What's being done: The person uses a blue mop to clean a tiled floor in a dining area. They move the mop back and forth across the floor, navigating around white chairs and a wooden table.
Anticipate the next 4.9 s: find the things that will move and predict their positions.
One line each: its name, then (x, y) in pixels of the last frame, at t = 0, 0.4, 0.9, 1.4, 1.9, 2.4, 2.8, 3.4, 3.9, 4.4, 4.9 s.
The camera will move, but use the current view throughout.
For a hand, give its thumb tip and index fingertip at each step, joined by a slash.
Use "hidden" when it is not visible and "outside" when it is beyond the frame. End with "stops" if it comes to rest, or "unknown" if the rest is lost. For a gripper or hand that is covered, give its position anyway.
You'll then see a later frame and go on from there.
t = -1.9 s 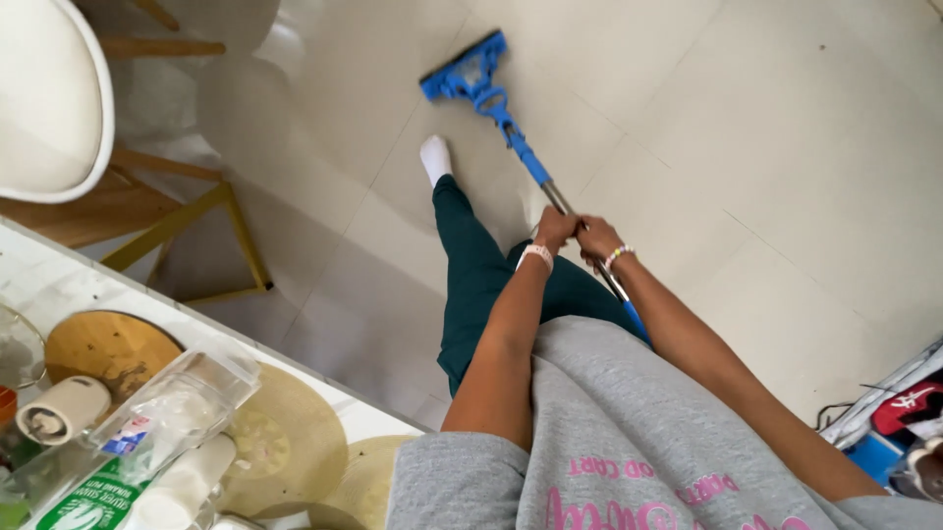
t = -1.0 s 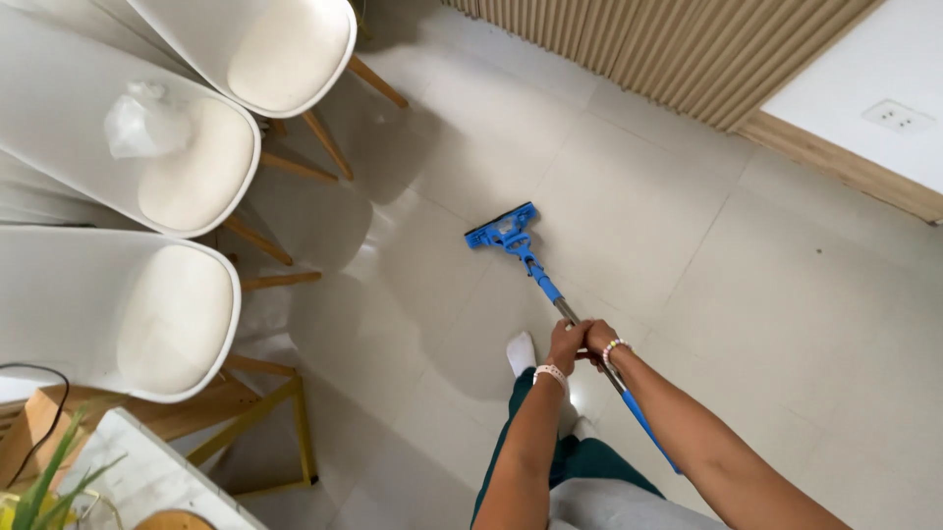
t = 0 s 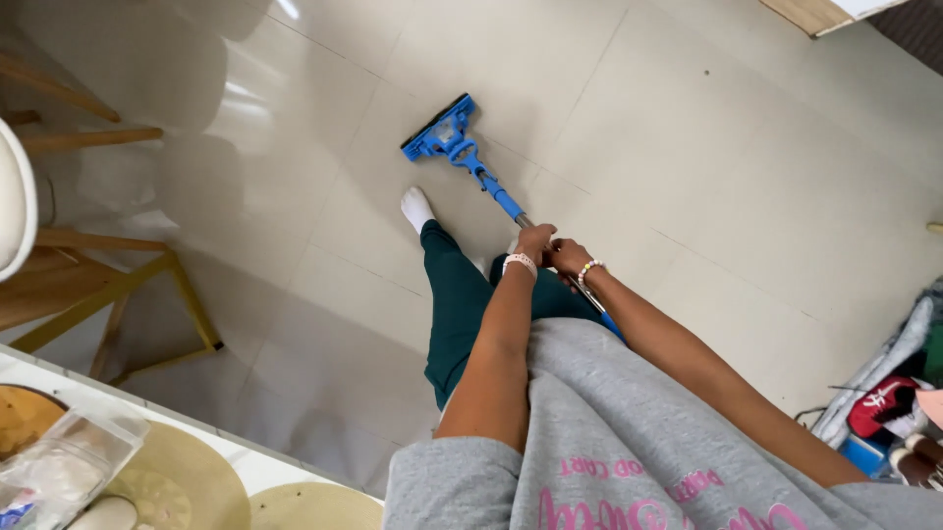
blue sponge mop with metal handle: (520, 218) (503, 196) (403, 11) (431, 43) (485, 112) outside outside outside outside outside outside
left hand: (559, 229)/(544, 236) (549, 208)/(526, 215) outside/(424, 19) (472, 65)/(466, 75) (524, 126)/(513, 138) outside outside outside outside outside outside
right hand: (542, 252)/(550, 250) (532, 233)/(534, 236) (444, 73)/(451, 86) (458, 88)/(464, 91) (517, 149)/(522, 146) outside/(448, 13) outside outside outside outside outside

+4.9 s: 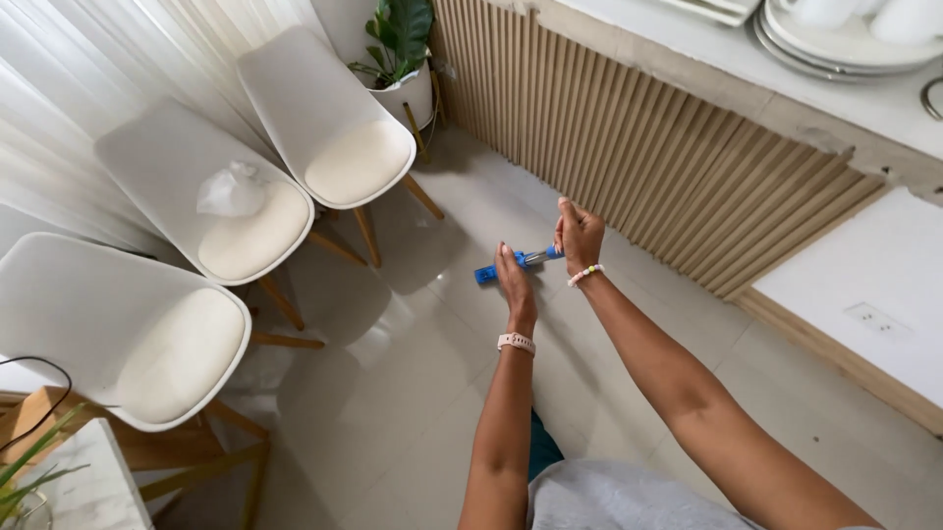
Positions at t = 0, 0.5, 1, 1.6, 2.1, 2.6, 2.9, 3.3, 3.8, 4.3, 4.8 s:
blue sponge mop with metal handle: (533, 258) (581, 363) (568, 349) (487, 289) (396, 240) (381, 237) (387, 241) (405, 254) (441, 309) (484, 377) (531, 454)
left hand: (505, 245)/(500, 241) (499, 300)/(489, 277) (505, 290)/(460, 273) (369, 209)/(354, 200) (315, 148)/(303, 140) (278, 142)/(254, 136) (289, 151)/(267, 146) (343, 165)/(324, 159) (392, 249)/(368, 238) (466, 365)/(454, 348) (529, 445)/(519, 420)
right hand: (561, 199)/(557, 231) (585, 258)/(590, 282) (551, 244)/(573, 207) (486, 173)/(479, 205) (407, 136)/(401, 170) (378, 137)/(380, 112) (394, 140)/(399, 111) (423, 165)/(426, 135) (463, 234)/(458, 208) (513, 338)/(506, 316) (545, 428)/(536, 433)

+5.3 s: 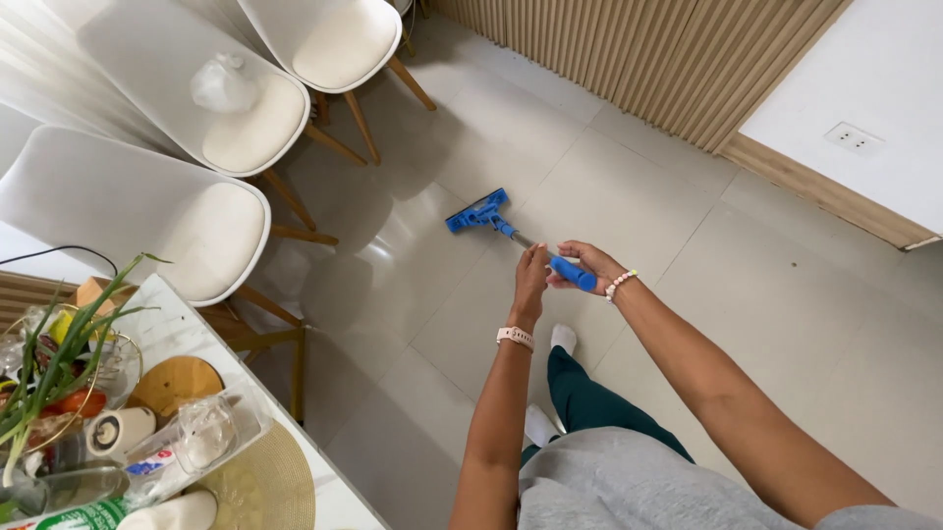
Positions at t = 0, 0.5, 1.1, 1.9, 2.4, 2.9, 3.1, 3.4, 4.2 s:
blue sponge mop with metal handle: (522, 240) (512, 204) (497, 188) (510, 207) (557, 262) (567, 275) (549, 242) (492, 148) (559, 207)
left hand: (544, 241)/(538, 242) (490, 177)/(487, 187) (475, 160)/(474, 168) (490, 190)/(490, 198) (555, 253)/(555, 261) (577, 276)/(572, 291) (558, 249)/(555, 265) (500, 172)/(499, 189) (576, 191)/(573, 208)
right hand: (557, 245)/(559, 253) (528, 217)/(542, 228) (507, 201)/(519, 214) (515, 213)/(517, 218) (565, 270)/(570, 272) (573, 272)/(577, 277) (552, 238)/(557, 244) (488, 149)/(496, 150) (575, 224)/(579, 225)

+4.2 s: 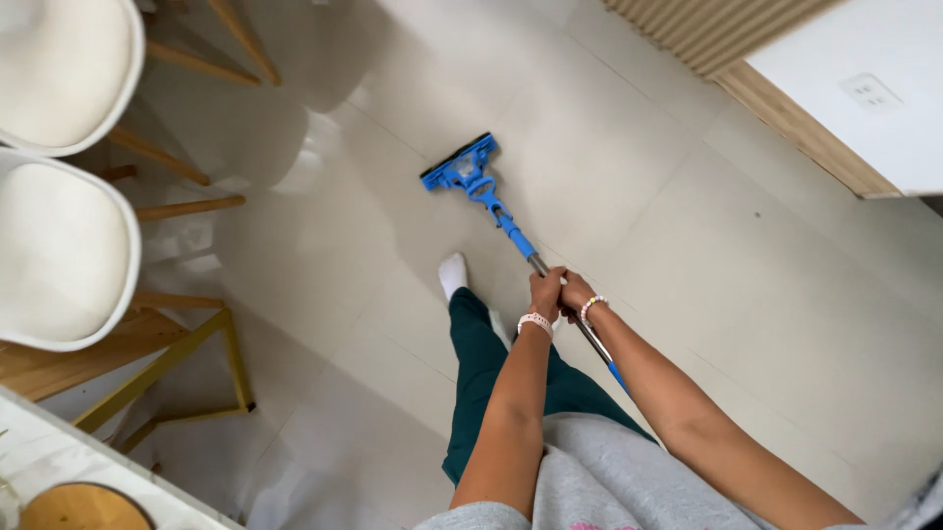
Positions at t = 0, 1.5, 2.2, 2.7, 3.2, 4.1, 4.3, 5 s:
blue sponge mop with metal handle: (533, 259) (491, 47) (627, 255) (598, 154) (542, 29) (706, 232) (691, 193) outside
left hand: (559, 254)/(551, 257) (513, 63)/(517, 79) (654, 256)/(625, 272) (634, 155)/(607, 173) (560, 53)/(550, 73) (737, 233)/(705, 255) (722, 198)/(693, 218) (667, 6)/(654, 31)
right hand: (553, 286)/(556, 275) (516, 84)/(511, 75) (664, 286)/(656, 275) (624, 180)/(619, 177) (566, 53)/(567, 47) (752, 246)/(749, 233) (731, 206)/(727, 194) (646, 36)/(642, 33)

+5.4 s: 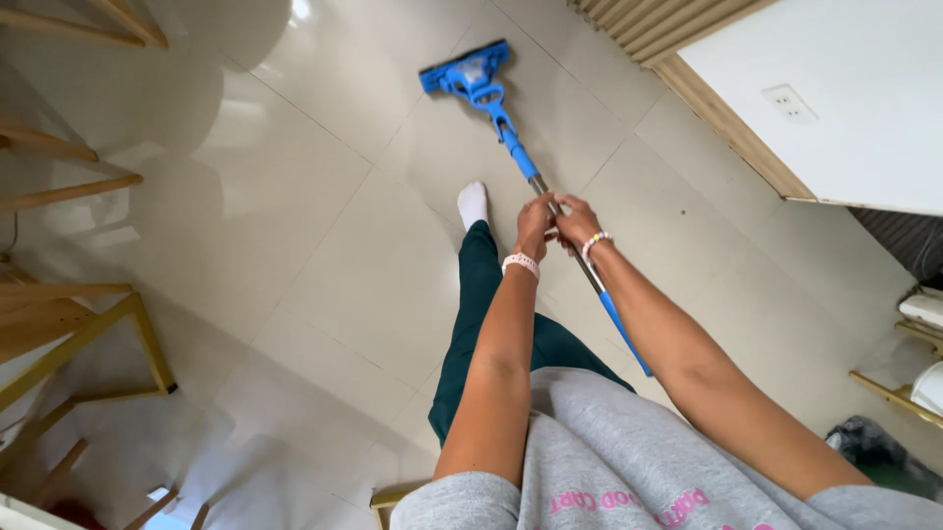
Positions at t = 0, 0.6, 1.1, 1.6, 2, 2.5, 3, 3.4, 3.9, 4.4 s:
blue sponge mop with metal handle: (535, 178) (508, 303) (330, 173) (307, 163) (404, 290) (380, 320) (156, 169) (150, 186) (314, 330) (266, 343)
left hand: (553, 192)/(544, 203) (526, 300)/(515, 307) (334, 186)/(342, 198) (312, 186)/(326, 195) (428, 293)/(423, 297) (394, 316)/(400, 320) (162, 203)/(188, 197) (165, 218)/(202, 220) (338, 335)/(354, 339) (299, 351)/(314, 357)
right hand: (556, 214)/(553, 202) (532, 345)/(527, 321) (355, 214)/(356, 190) (333, 189)/(340, 180) (413, 331)/(420, 314) (392, 363)/(398, 341) (194, 202)/(202, 181) (171, 227)/(182, 204) (324, 377)/(325, 356) (274, 386)/(277, 368)

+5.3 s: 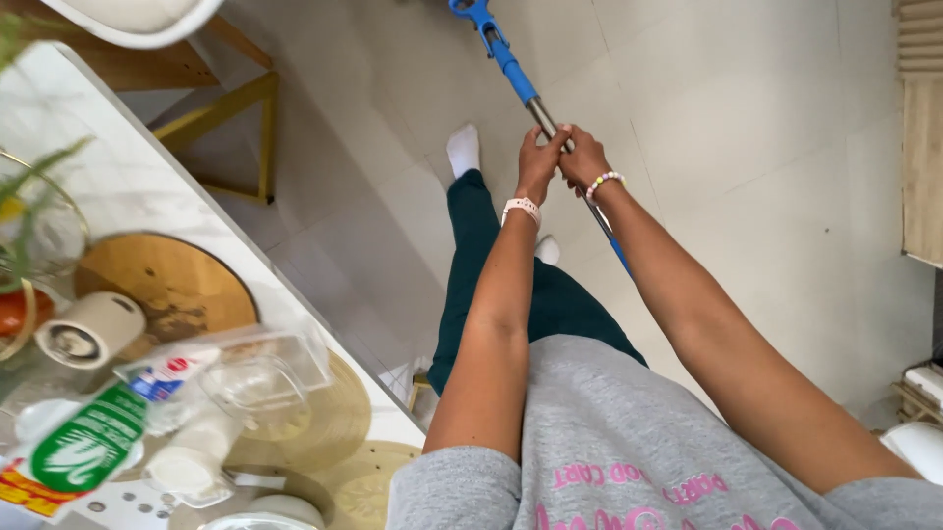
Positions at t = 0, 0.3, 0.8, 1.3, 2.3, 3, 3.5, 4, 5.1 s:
blue sponge mop with metal handle: (532, 102) (592, 243) (603, 300) (475, 177) (602, 375) (665, 245) (680, 321) (690, 415) (827, 298)
left hand: (562, 144)/(536, 153) (625, 257)/(590, 247) (623, 315)/(609, 313) (497, 190)/(480, 184) (613, 384)/(592, 365) (679, 286)/(649, 266) (693, 345)/(668, 325) (697, 431)/(677, 422) (816, 325)/(795, 322)
right hand: (555, 148)/(556, 132) (610, 290)/(613, 274) (621, 353)/(620, 331) (489, 222)/(488, 199) (622, 428)/(622, 405) (673, 283)/(670, 272) (690, 364)/(686, 350) (703, 465)/(701, 445) (824, 336)/(824, 321)

